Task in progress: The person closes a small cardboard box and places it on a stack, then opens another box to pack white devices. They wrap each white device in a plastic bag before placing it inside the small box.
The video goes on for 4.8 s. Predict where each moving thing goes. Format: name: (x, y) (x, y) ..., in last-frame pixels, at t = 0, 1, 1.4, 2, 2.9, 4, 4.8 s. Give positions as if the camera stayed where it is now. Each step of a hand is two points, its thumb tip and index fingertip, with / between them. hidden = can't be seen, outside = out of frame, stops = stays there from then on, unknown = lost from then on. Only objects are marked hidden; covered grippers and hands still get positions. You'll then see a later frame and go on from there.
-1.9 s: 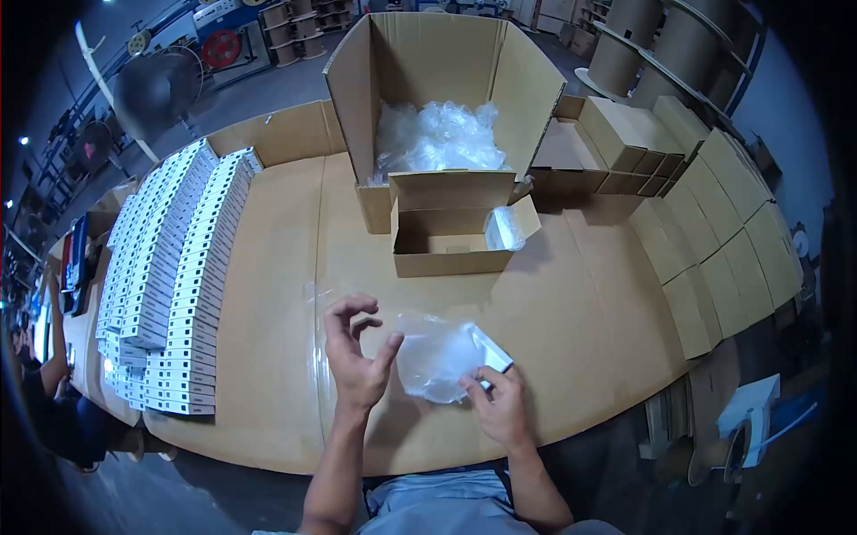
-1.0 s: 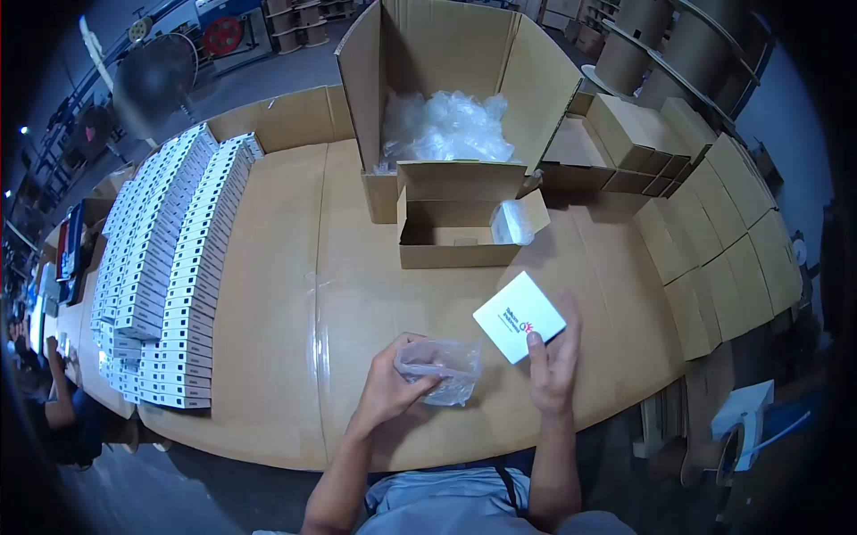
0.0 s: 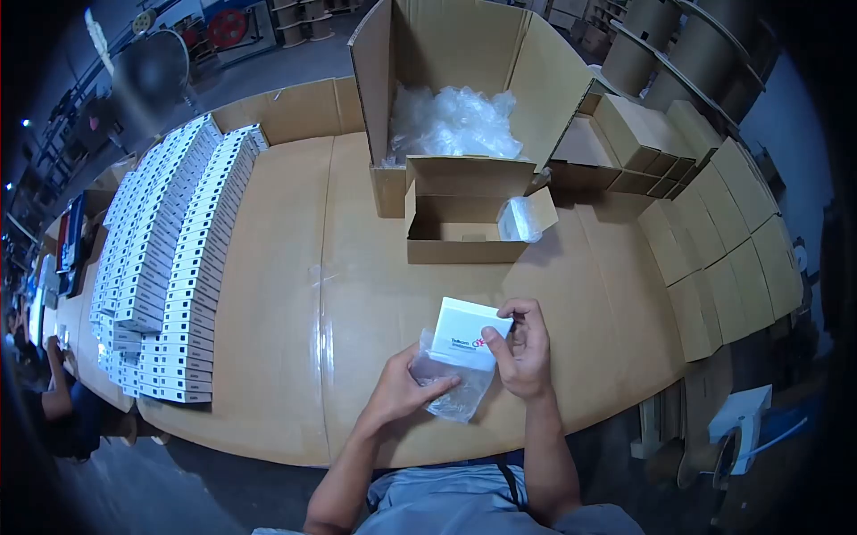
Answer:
white square device with logo: (470, 334) (448, 329) (443, 341) (445, 345) (443, 352) (519, 206) (510, 217)
clear plastic bag: (453, 379) (442, 358) (443, 345) (445, 347) (443, 349) (518, 203) (509, 217)
left hand: (456, 379)/(450, 355) (403, 337)/(413, 315) (403, 341)/(407, 294) (423, 342)/(426, 313) (403, 334)/(429, 339) (253, 378)/(233, 351) (141, 340)/(118, 318)
right hand: (485, 331)/(500, 314) (481, 340)/(479, 342) (487, 344)/(487, 342) (456, 354)/(461, 329) (463, 366)/(456, 344) (524, 230)/(533, 216) (528, 225)/(533, 218)

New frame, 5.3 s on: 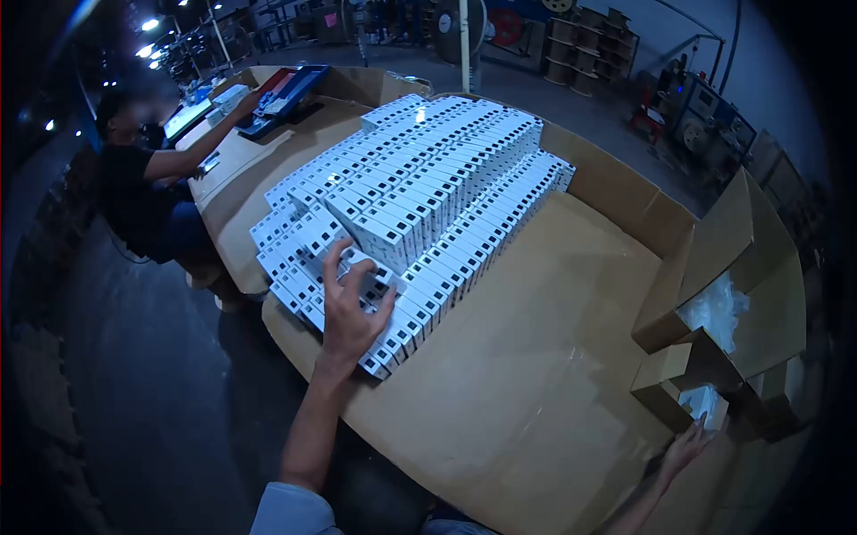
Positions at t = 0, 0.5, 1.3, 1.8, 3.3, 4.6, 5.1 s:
white square device with logo: (367, 277) (587, 395) (718, 445) (768, 393) (680, 482) (657, 491) (654, 492)
clear plastic bag: hidden hidden hidden (731, 320) (651, 475) (648, 474) (635, 482)
left hand: (387, 291)/(373, 267) (572, 433)/(566, 417) (721, 345)/(723, 338) (745, 295)/(741, 291) (641, 482)/(639, 480) (638, 477)/(638, 454) (642, 474)/(650, 451)
right hand: (696, 423)/(706, 414) (641, 458)/(656, 422) (702, 464)/(707, 451) (754, 409)/(761, 393) (664, 490)/(658, 486) (636, 496)/(635, 495) (631, 502)/(631, 504)

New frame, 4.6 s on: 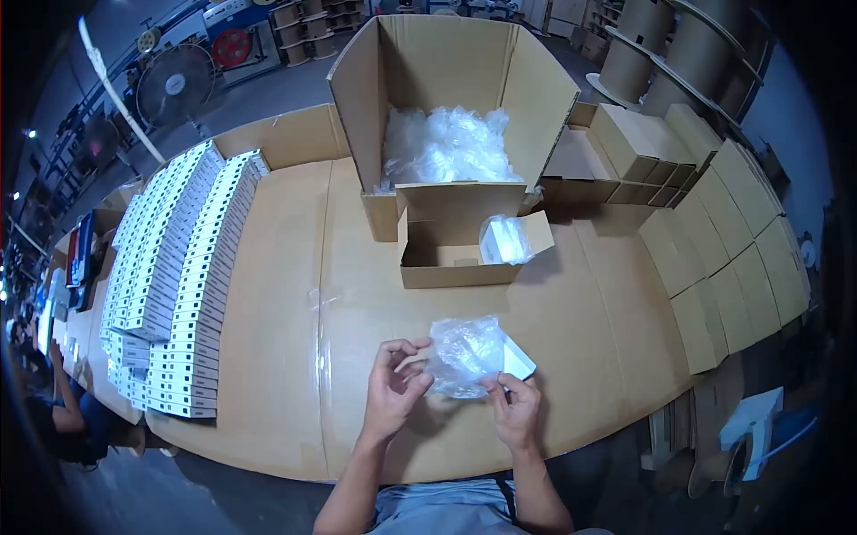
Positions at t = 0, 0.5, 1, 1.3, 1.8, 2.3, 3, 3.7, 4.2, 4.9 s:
white square device with logo: (509, 360) (500, 365) (508, 362) (523, 352) (466, 321) (468, 341) (459, 357) (433, 359) (436, 383) (443, 375)
clear plastic bag: (463, 356) (453, 372) (456, 367) (454, 368) (447, 379) (437, 382) (446, 403) (427, 402) (435, 387) (445, 376)
left hand: (429, 372)/(411, 349) (443, 363)/(435, 335) (427, 362)/(434, 363) (421, 362)/(423, 364) (421, 372)/(419, 376) (415, 360)/(416, 363) (419, 367)/(416, 365) (397, 353)/(398, 348) (396, 368)/(382, 364) (413, 367)/(404, 365)
right hand: (482, 381)/(487, 377) (477, 391)/(483, 392) (482, 387)/(489, 385) (523, 371)/(515, 364) (473, 358)/(479, 326) (459, 383)/(473, 341) (466, 367)/(464, 349) (464, 376)/(465, 363) (472, 385)/(474, 377) (463, 376)/(468, 355)

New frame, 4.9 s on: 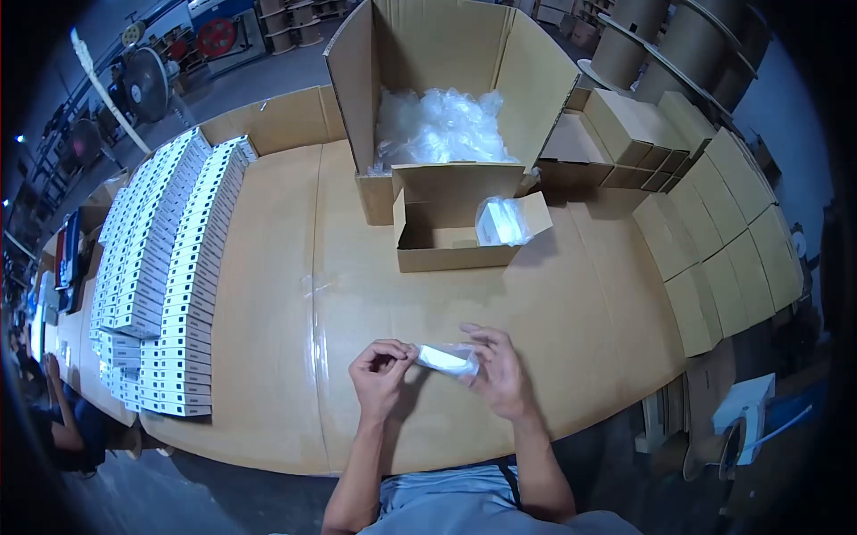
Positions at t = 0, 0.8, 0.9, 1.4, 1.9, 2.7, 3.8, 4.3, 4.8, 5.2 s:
white square device with logo: (445, 360) (443, 372) (433, 370) (441, 354) (432, 348) (520, 313) (453, 349) (431, 332) (427, 344) (437, 363)
clear plastic bag: (447, 361) (443, 372) (434, 368) (428, 337) (421, 324) (431, 348) (430, 376) (430, 368) (425, 368) (435, 370)
left hand: (414, 353)/(404, 351) (425, 352)/(424, 346) (428, 351)/(428, 344) (426, 352)/(416, 334) (414, 346)/(403, 338) (400, 340)/(402, 339) (402, 345)/(408, 346) (393, 334)/(397, 332) (387, 331)/(393, 328) (396, 349)/(396, 345)
right hand: (466, 360)/(470, 339) (467, 366)/(468, 355) (465, 369)/(468, 359) (440, 379)/(449, 349) (443, 377)/(441, 323) (506, 346)/(509, 316) (465, 363)/(465, 351) (458, 337)/(474, 309) (464, 352)/(462, 338) (478, 366)/(475, 365)

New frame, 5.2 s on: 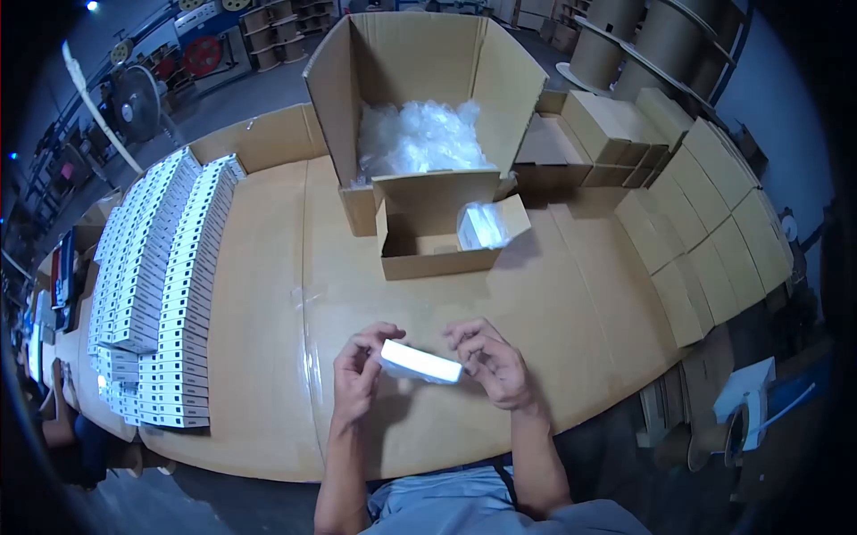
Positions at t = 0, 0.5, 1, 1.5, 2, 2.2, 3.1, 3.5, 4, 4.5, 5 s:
white square device with logo: (422, 362) (420, 357) (420, 355) (417, 356) (419, 361) (416, 349) (466, 224) (476, 226) (461, 230) stops
clear plastic bag: (420, 369) (420, 351) (420, 355) (415, 353) (415, 363) (415, 349) (467, 224) (476, 226) (461, 227) stops
white square device with logo: hidden hidden hidden hidden hidden hidden (116, 361) (126, 356) (307, 337) (519, 228) (524, 143)
left hand: (383, 351)/(382, 347) (379, 342)/(382, 339) (413, 356)/(410, 339) (391, 346)/(403, 348) (410, 372)/(408, 345) (394, 370)/(389, 338) (138, 364)/(112, 344) (135, 363)/(128, 348) (318, 384)/(318, 365) (448, 152)/(455, 141) (428, 91)/(429, 93)
right hand: (461, 363)/(458, 362) (468, 344)/(467, 312) (438, 361)/(437, 343) (435, 371)/(429, 358) (439, 365)/(433, 346) (447, 352)/(440, 335) (483, 231)/(487, 226) (490, 245)/(497, 225) (346, 363)/(333, 333) (511, 267)/(501, 248) (509, 178)/(505, 157)

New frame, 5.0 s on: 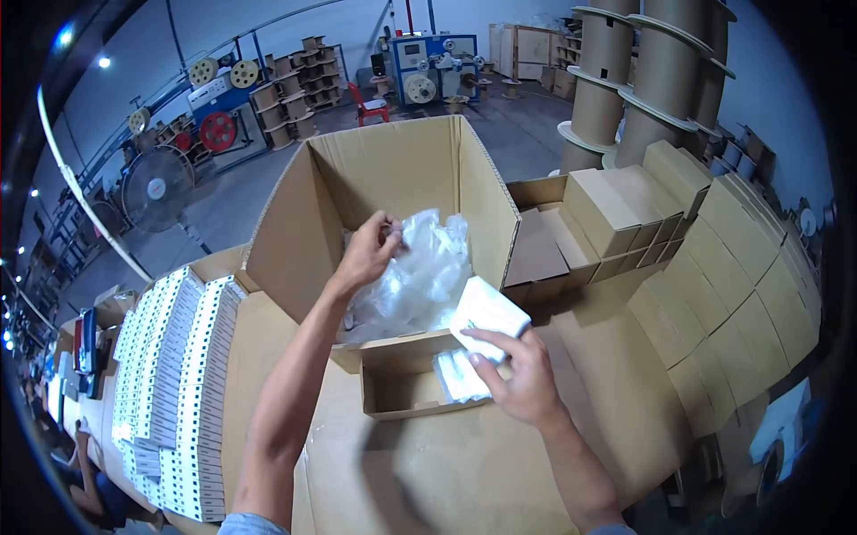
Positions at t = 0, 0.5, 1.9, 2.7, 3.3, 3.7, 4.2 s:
white square device with logo: (489, 321) (399, 311) (445, 503) (444, 498) (404, 489) (410, 500) (398, 496)
clear plastic bag: (412, 267) (372, 350) (409, 520) (413, 516) (417, 518) (410, 516) (404, 516)
left hand: (397, 230)/(400, 230) (326, 320)/(335, 313) (399, 498)/(386, 490) (423, 529)/(402, 496) (417, 525)/(404, 502) (411, 522)/(400, 497) (380, 500)/(393, 488)
right hand: (473, 360)/(469, 334) (389, 333)/(397, 333) (431, 524)/(441, 520) (438, 531)/(443, 509) (421, 492)/(446, 478) (426, 489)/(441, 475) (431, 501)/(435, 481)

